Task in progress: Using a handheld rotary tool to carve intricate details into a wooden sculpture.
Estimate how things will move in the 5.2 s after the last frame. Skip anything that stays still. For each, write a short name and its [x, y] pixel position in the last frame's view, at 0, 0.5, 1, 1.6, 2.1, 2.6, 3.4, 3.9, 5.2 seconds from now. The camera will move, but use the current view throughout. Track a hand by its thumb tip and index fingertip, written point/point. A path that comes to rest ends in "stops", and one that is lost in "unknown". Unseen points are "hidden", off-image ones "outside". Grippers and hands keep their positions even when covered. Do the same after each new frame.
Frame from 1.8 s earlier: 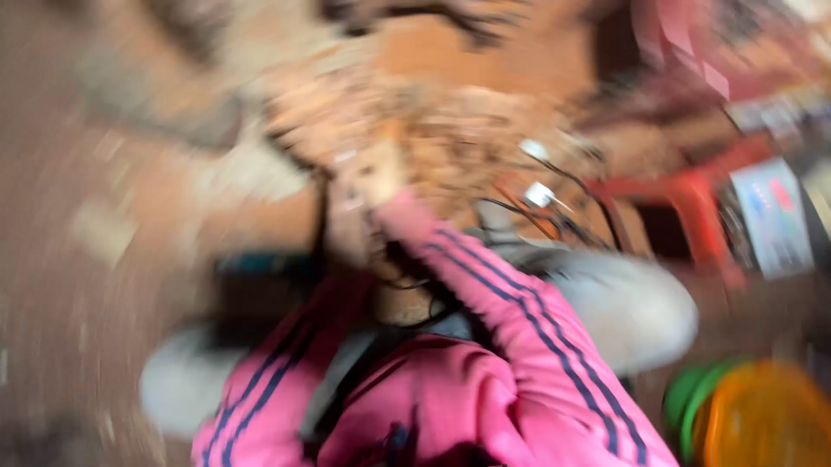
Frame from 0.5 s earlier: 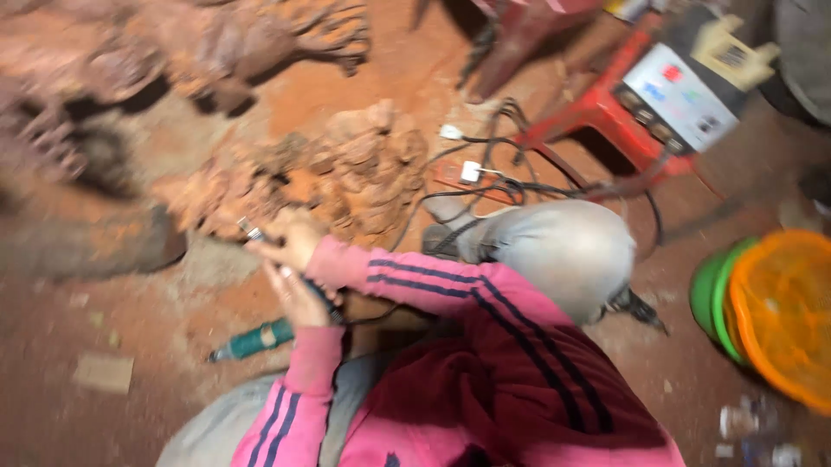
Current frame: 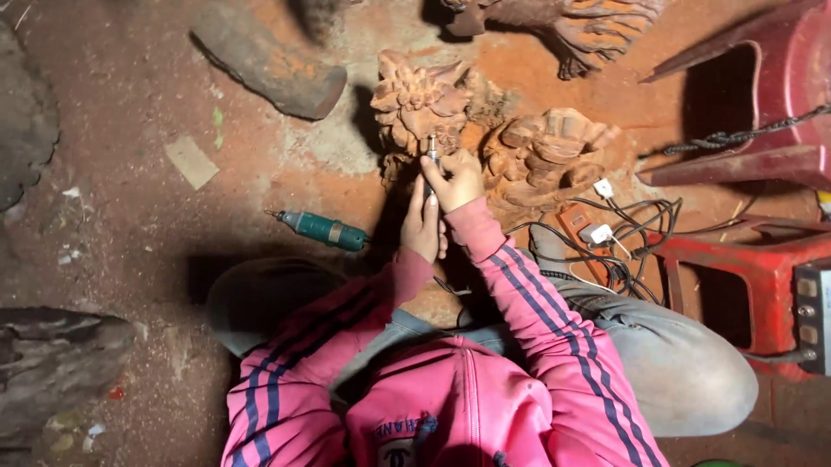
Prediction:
black pen-shaped carving handpiece: [431, 179] [432, 175] [435, 180] [435, 177] [432, 179] [444, 182] [452, 180] stops
left hand: [432, 199]/[421, 178] [436, 192]/[428, 171] [437, 196]/[428, 177] [439, 193]/[430, 174] [437, 193]/[426, 174] [447, 197]/[438, 176] [453, 198]/[446, 175] stops
right hand: [422, 161]/[441, 182] [428, 155]/[448, 181] [428, 155]/[448, 182] [430, 155]/[449, 181] [428, 156]/[446, 181] [442, 159]/[454, 181] [451, 157]/[456, 178] stops

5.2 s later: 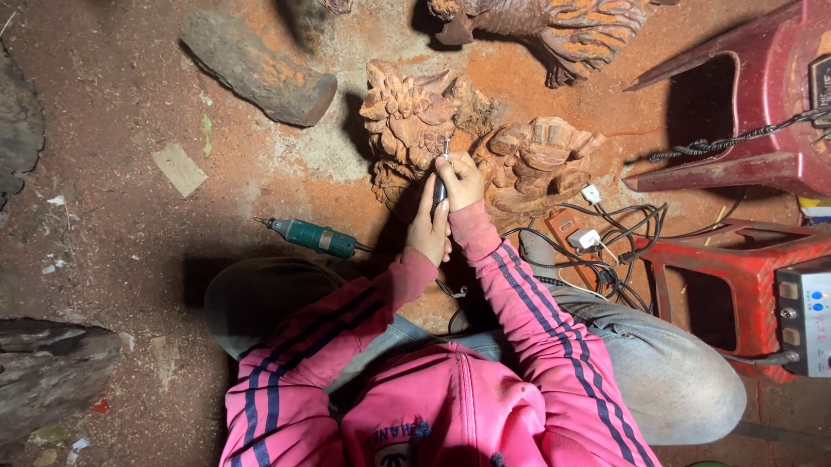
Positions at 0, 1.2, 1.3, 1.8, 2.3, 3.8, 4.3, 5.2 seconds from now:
black pen-shaped carving handpiece: [440, 185] [440, 187] [440, 187] [440, 188] [437, 187] [420, 178] [430, 185] [433, 189]
left hand: [443, 204]/[432, 180] [445, 203]/[432, 182] [444, 204]/[433, 182] [445, 204]/[433, 181] [444, 203]/[432, 180] [427, 200]/[406, 163] [430, 207]/[417, 178] [434, 209]/[426, 183]
right hand: [439, 160]/[442, 183] [438, 159]/[440, 181] [438, 159]/[440, 180] [440, 160]/[441, 180] [438, 158]/[440, 179] outside [516, 105]/[517, 131] [436, 167]/[437, 188]

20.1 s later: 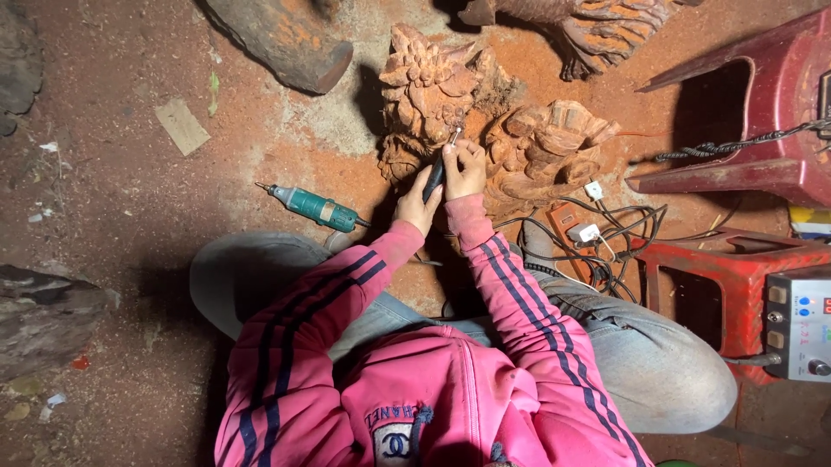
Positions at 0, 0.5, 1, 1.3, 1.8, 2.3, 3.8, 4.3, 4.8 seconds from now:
right hand: [446, 147]/[445, 162] [445, 148]/[445, 163] [454, 142]/[451, 158] stops

